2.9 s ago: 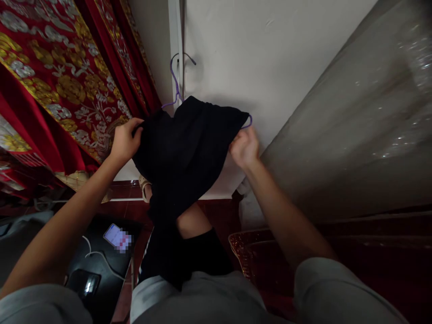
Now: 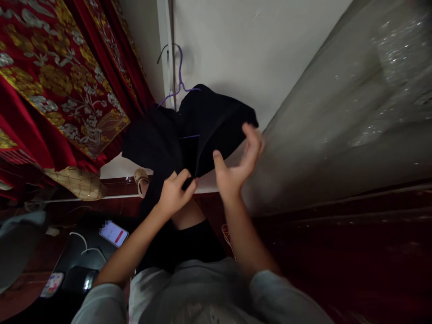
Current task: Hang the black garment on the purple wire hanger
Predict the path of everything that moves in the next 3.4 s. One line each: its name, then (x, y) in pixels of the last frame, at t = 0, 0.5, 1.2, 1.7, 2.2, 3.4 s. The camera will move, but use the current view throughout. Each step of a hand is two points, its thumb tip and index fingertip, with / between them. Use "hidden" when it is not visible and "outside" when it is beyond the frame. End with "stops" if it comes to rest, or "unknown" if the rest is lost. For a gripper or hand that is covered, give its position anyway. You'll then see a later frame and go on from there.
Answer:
black garment: (182, 148) (178, 151) (195, 157) (188, 148) (191, 155) (191, 171)
left hand: (195, 179)/(191, 183) (187, 167)/(190, 164) (180, 158)/(182, 158) (184, 162)/(187, 162) (176, 101)/(173, 109) (163, 123)/(163, 121)
right hand: (218, 152)/(245, 124) (186, 192)/(187, 199) (193, 184)/(195, 188) (175, 173)/(179, 171) (166, 196)/(178, 203) (163, 103)/(166, 115)

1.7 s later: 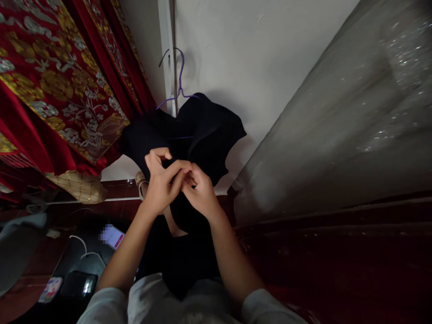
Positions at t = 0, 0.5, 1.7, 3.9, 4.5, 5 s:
black garment: (189, 153) (192, 160) (192, 176) (197, 230) (187, 206) (180, 192)
left hand: (185, 167)/(188, 167) (176, 105)/(174, 113) (164, 127)/(163, 125) (185, 216)/(194, 204) (165, 214)/(160, 216) (144, 193)/(151, 193)
right hand: (176, 178)/(180, 176) (167, 202)/(178, 209) (163, 108)/(167, 119) (173, 166)/(165, 187) (201, 158)/(191, 157) (186, 135)/(182, 127)

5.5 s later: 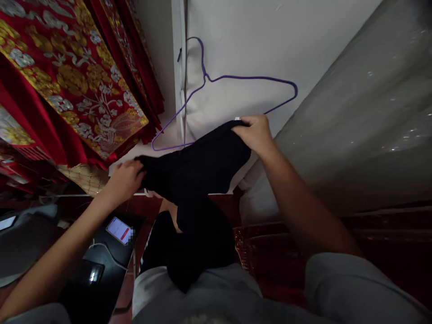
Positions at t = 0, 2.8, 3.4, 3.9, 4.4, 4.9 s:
black garment: (192, 180) (207, 153) (182, 190) (189, 146) (195, 158) (181, 162)
purple wire hanger: (207, 90) (201, 41) (134, 160) (178, 56) (184, 85) (183, 95)
left hand: (146, 171)/(147, 174) (151, 54)/(158, 72) (136, 166)/(144, 170) (147, 157)/(153, 137) (175, 151)/(166, 147) (187, 181)/(183, 193)

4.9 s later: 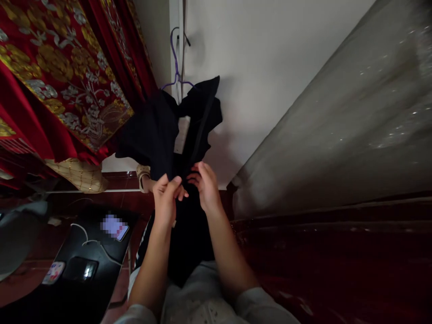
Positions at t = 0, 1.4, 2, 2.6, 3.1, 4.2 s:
black garment: (175, 157) (186, 160) (187, 160) (186, 166) (195, 162) (184, 174)
left hand: (182, 177)/(178, 189) (186, 187)/(187, 186) (190, 175)/(191, 171) (120, 75)/(122, 84) (162, 153)/(162, 152) (149, 169)/(147, 161)
right hand: (199, 162)/(196, 167) (184, 182)/(183, 200) (185, 77)/(178, 108) (175, 127)/(176, 145) (193, 162)/(187, 174) (204, 124)/(197, 113)

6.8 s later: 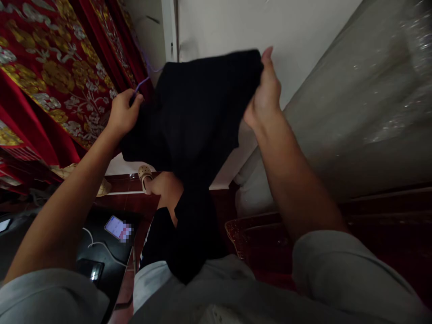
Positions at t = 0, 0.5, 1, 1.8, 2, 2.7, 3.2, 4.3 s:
black garment: (192, 140) (186, 199) (186, 149) (172, 159) (163, 168) (191, 151) (188, 156) (191, 161)
purple wire hanger: (150, 77) (155, 130) (196, 71) (182, 92) stops
left hand: (139, 93)/(141, 103) (177, 117)/(174, 107) (134, 161)/(153, 162) (151, 206)/(152, 203) (146, 211)/(147, 209) (185, 190)/(179, 184) (195, 200)/(193, 193) (177, 128)/(176, 130)
right hand: (267, 47)/(234, 62) (167, 152)/(165, 120) (212, 120)/(227, 91) (179, 162)/(185, 161) (176, 175)/(181, 179) (185, 205)/(196, 210) (190, 209)/(206, 214) (192, 197)/(206, 202)

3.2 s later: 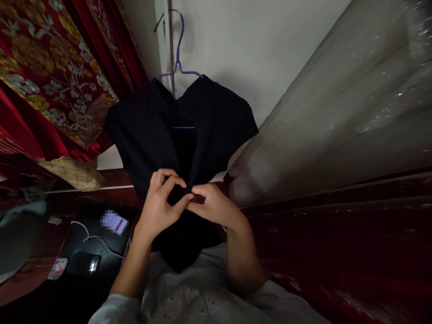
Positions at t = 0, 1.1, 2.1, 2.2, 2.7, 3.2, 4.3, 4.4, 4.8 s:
black garment: (182, 148) (185, 153) (183, 166) (189, 161) (200, 157) (176, 163) (169, 193) (177, 189) (174, 175)
left hand: (189, 193)/(187, 186) (171, 120)/(169, 121) (177, 137)/(175, 141) (181, 157)/(176, 160) (160, 103)/(156, 106) unknown
right hand: (184, 201)/(200, 206) (187, 190)/(200, 195) (182, 66)/(183, 82) (256, 22)/(244, 49) (362, 92)/(330, 117) (217, 140)/(213, 141) (155, 173)/(153, 169) (165, 170)/(166, 166) (200, 121)/(194, 116)

